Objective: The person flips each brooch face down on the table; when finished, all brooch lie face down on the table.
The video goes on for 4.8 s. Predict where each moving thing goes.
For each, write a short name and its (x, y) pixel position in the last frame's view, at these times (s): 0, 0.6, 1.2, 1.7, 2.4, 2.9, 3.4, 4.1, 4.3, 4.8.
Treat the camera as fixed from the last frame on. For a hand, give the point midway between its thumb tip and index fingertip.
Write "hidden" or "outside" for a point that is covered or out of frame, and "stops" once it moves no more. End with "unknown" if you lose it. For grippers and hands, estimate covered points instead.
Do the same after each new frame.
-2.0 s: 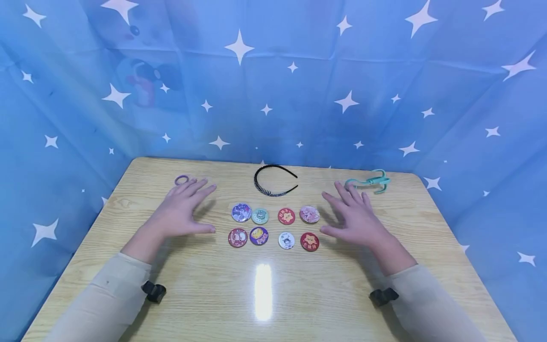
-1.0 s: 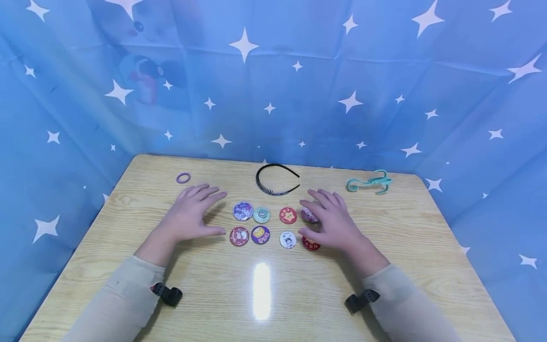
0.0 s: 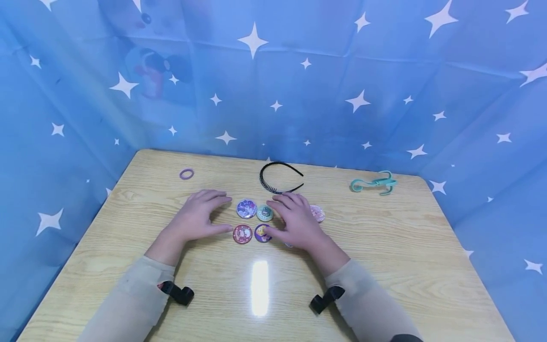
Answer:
right hand: (272, 215) (257, 215) (259, 210) stops

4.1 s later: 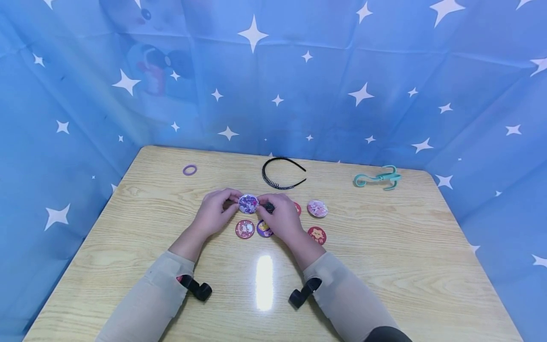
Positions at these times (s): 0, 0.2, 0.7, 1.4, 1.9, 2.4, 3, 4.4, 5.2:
left hand: (247, 201) (248, 200) (249, 203) (251, 205) (254, 210) (253, 212) (251, 211) (257, 208) (270, 209)
right hand: (263, 204) (263, 204) (264, 205) (264, 206) (264, 207) (262, 210) (263, 208) (285, 208) (282, 209)

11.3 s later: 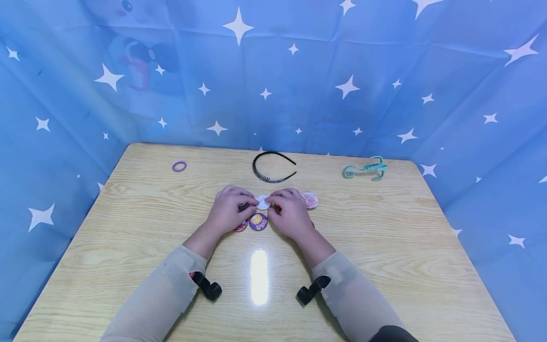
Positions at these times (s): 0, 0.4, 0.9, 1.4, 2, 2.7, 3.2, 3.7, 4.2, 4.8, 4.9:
left hand: (263, 207) (264, 207) (264, 206) (263, 206) (262, 207) (277, 205) (284, 202) stops
right hand: (274, 204) (275, 203) (276, 205) (288, 207) (297, 202) stops

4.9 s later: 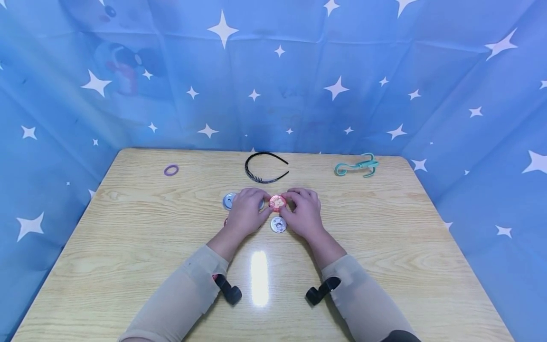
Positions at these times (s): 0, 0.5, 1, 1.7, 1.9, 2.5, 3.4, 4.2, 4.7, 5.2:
right hand: (288, 202) (288, 201) (289, 200) (290, 199) (290, 199) (290, 198) (289, 200) (289, 204) (292, 200) (301, 197)

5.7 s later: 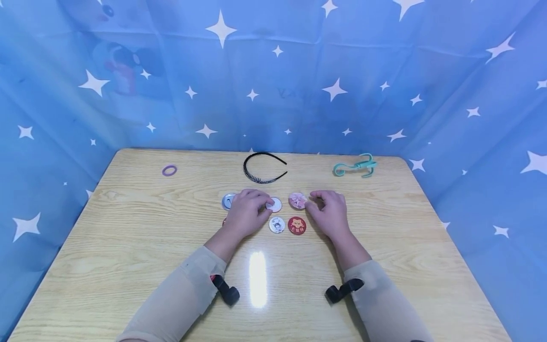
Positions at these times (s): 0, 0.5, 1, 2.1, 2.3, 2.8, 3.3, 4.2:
left hand: (279, 207) (280, 206) (288, 202) (297, 202) stops

